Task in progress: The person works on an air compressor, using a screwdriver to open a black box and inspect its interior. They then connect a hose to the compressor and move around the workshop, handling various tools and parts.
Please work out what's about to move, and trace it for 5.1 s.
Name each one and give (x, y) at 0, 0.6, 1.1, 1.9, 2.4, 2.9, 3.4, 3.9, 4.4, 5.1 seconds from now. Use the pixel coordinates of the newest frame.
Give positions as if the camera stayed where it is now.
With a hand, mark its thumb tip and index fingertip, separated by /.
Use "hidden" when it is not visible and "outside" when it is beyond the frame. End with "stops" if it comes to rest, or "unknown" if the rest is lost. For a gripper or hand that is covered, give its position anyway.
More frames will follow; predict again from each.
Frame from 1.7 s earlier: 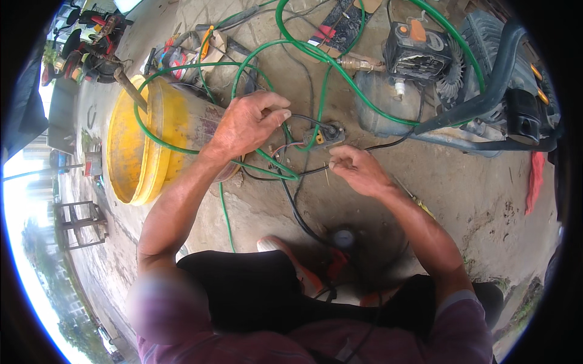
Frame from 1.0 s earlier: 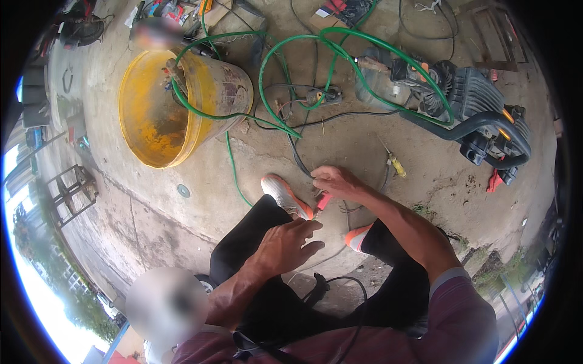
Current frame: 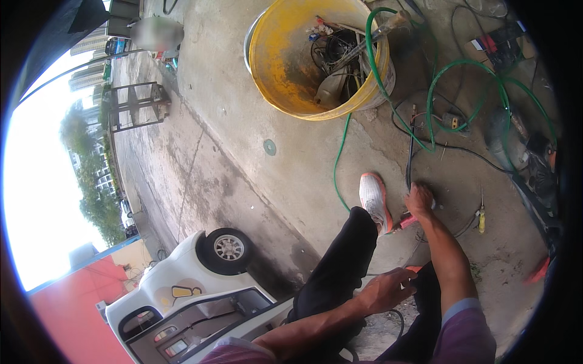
red tire inflator gun with gauge and black hose: (412, 218) (412, 280) (408, 310) (365, 284) (356, 272) (348, 219) (274, 200) (338, 167) (326, 219) (199, 147)
left hand: (412, 290)/(413, 273) (390, 290)/(390, 281) (379, 346)/(384, 335) (268, 273)/(284, 267) (259, 266)/(274, 258) (244, 226)/(254, 215) (191, 158)/(205, 152) (183, 153)/(196, 152) (170, 160)/(176, 153) (173, 147)/(177, 145)
right hand: (408, 193)/(414, 190) (410, 278)/(419, 273) (413, 307)/(420, 301) (366, 276)/(375, 272) (362, 234)/(370, 250) (371, 210)/(377, 207) (309, 181)/(309, 187) (370, 154)/(370, 164) (335, 215)/(336, 221) (184, 155)/(195, 154)

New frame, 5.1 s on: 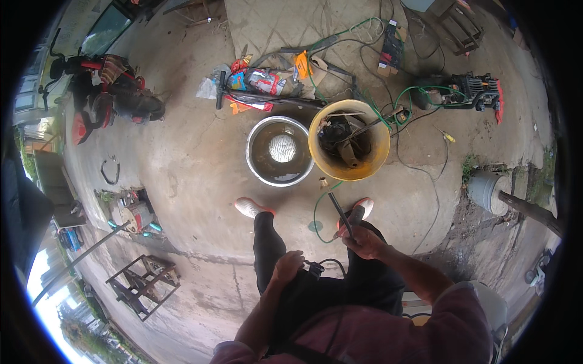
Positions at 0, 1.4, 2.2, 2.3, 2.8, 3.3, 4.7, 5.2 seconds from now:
red tire inflator gun with gauge and black hose: (346, 229) (191, 165) (186, 178) (192, 181) (242, 208) (244, 203) (228, 203) (148, 145)
green air hose: (394, 107) (394, 107) (162, 144) (212, 157) (384, 99) (384, 99) (327, 176) (195, 40)
yellow bucket of scrap parts: (349, 140) (349, 140) (349, 140) (349, 140) (352, 140) (384, 169) (346, 205) (346, 205)
left hand: (300, 262)/(302, 258) (165, 221)/(170, 218) (154, 199)/(166, 202) (158, 203)/(170, 205) (202, 222)/(215, 230) (204, 223)/(212, 224) (178, 226)/(184, 235) (134, 203)/(138, 201)
right hand: (345, 240)/(344, 237) (164, 178)/(173, 185) (210, 172)/(212, 175) (256, 165)/(255, 171) (332, 165)/(329, 162) (372, 202)/(365, 198) (311, 165)/(311, 158) (121, 98)/(118, 95)

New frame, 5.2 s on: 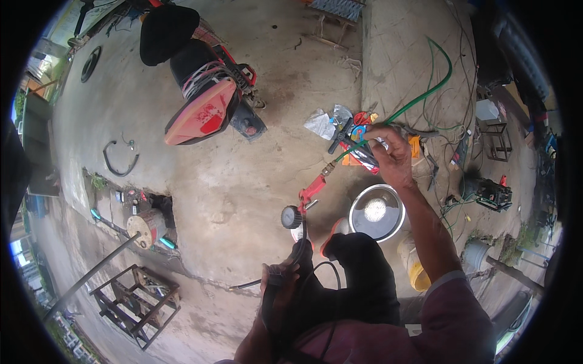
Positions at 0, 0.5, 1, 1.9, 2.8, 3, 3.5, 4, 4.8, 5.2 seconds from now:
red tire inflator gun with gauge and black hose: (308, 194) (317, 175) (305, 155) (294, 150) (285, 166) (283, 174) stops
green air hose: (405, 107) (352, 104) (351, 68) stops
scooter rear wheel: (248, 120) (248, 120) (248, 120) (245, 113) (242, 116) (241, 117) (238, 114) (238, 114) (236, 116) (240, 108)
left hand: (270, 268)/(283, 268) (290, 199)/(301, 204) (273, 157)/(285, 165) (262, 152)/(271, 158) (242, 137)/(241, 136) (240, 142)/(238, 141) (242, 144)/(241, 145) stops
right hand: (372, 142)/(369, 135) (327, 123)/(330, 121) (293, 133)/(293, 133) (259, 128)/(262, 133) (266, 132)/(264, 122) (264, 134)/(263, 127) (269, 130)/(269, 120) (268, 132)/(267, 119) (267, 132)/(265, 121) (276, 127)/(272, 115)

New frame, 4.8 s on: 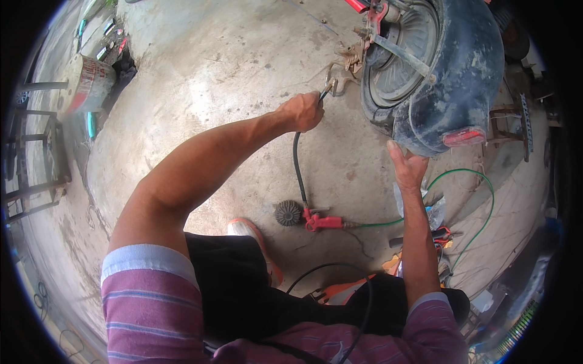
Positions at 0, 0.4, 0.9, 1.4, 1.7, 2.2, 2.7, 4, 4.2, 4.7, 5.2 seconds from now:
red tire inflator gun with gauge and black hose: (313, 221) (315, 220) (314, 221) (314, 221) (314, 222) (315, 223) (337, 242) (373, 237) stops
scooter rear wheel: (399, 64) (402, 64) (400, 67) (398, 70) (397, 69) (396, 70) (383, 85) (392, 75) (372, 62) (351, 51) (365, 59)
left hand: (321, 109)/(314, 107) (324, 110)/(317, 108) (325, 110)/(320, 108) (328, 112)/(322, 109) (332, 115)/(325, 113) (329, 115)/(323, 116) (342, 138)/(335, 142) (354, 116)/(351, 115) (327, 101)/(328, 97) (315, 106)/(322, 96) (318, 96)/(327, 84)
right hand: (390, 145)/(405, 127) (394, 150)/(408, 129) (412, 137)/(419, 129) (408, 143)/(415, 129) (411, 141)/(423, 126) (412, 137)/(421, 124) (376, 145)/(369, 142) (410, 131)/(399, 126) (411, 132)/(397, 123) (415, 131)/(397, 126) (410, 126)/(396, 127)

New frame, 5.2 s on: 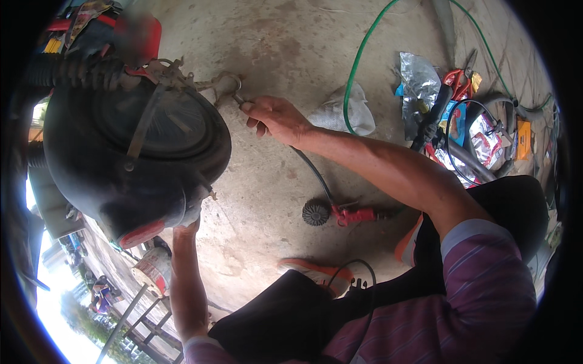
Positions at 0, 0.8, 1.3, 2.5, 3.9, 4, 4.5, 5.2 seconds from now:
red tire inflator gun with gauge and black hose: (344, 216) (340, 226) (341, 251) (281, 254) (268, 259) (267, 258) (265, 249) (247, 249)
scooter rear wheel: (175, 130) (191, 121) (195, 107) (181, 104) (196, 82) (196, 82) (190, 90) (195, 85)
left hand: (189, 197)/(185, 181) (193, 158)/(206, 146) (254, 174)/(273, 173) (208, 168)/(213, 155) (196, 169)/(217, 162) (197, 167)/(213, 160) (207, 156)/(205, 152) (198, 167)/(190, 160)
right hand: (243, 107)/(247, 118) (251, 110)/(260, 122) (267, 187)/(264, 174) (268, 110)/(260, 96) (264, 88)/(256, 75) (263, 89)/(256, 76) (258, 100)/(251, 89) (262, 101)/(255, 81)

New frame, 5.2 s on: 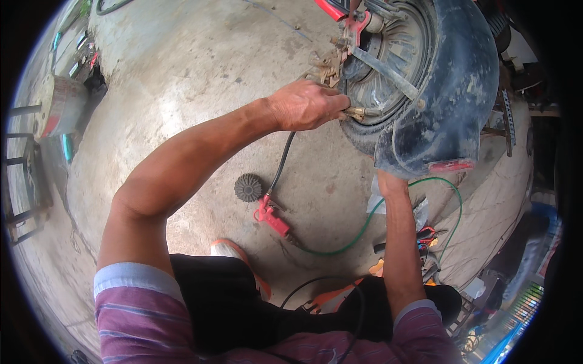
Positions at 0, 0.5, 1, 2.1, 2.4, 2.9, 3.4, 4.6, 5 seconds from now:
red tire inflator gun with gauge and black hose: (267, 213) (262, 212) (256, 204) (266, 215) (274, 219) (257, 207) (263, 208) stops
scooter rear wheel: (383, 82) (381, 81) (379, 79) (350, 69) (331, 74) stops
left hand: (339, 117)/(339, 105) (344, 117)/(342, 108) (350, 114)/(357, 104) (355, 115)/(356, 107) (345, 112)/(346, 102) (302, 101)/(320, 104) (264, 80)/(272, 66) (278, 85)/(285, 77) (271, 81)/(275, 73)
right hand: (394, 146)/(394, 129) (391, 148)/(388, 131) (383, 151)/(384, 135) (363, 154)/(363, 146) (276, 220)/(284, 193) (251, 207)/(253, 201) (262, 213)/(260, 192) (270, 209)/(267, 197) (268, 210)/(267, 199)

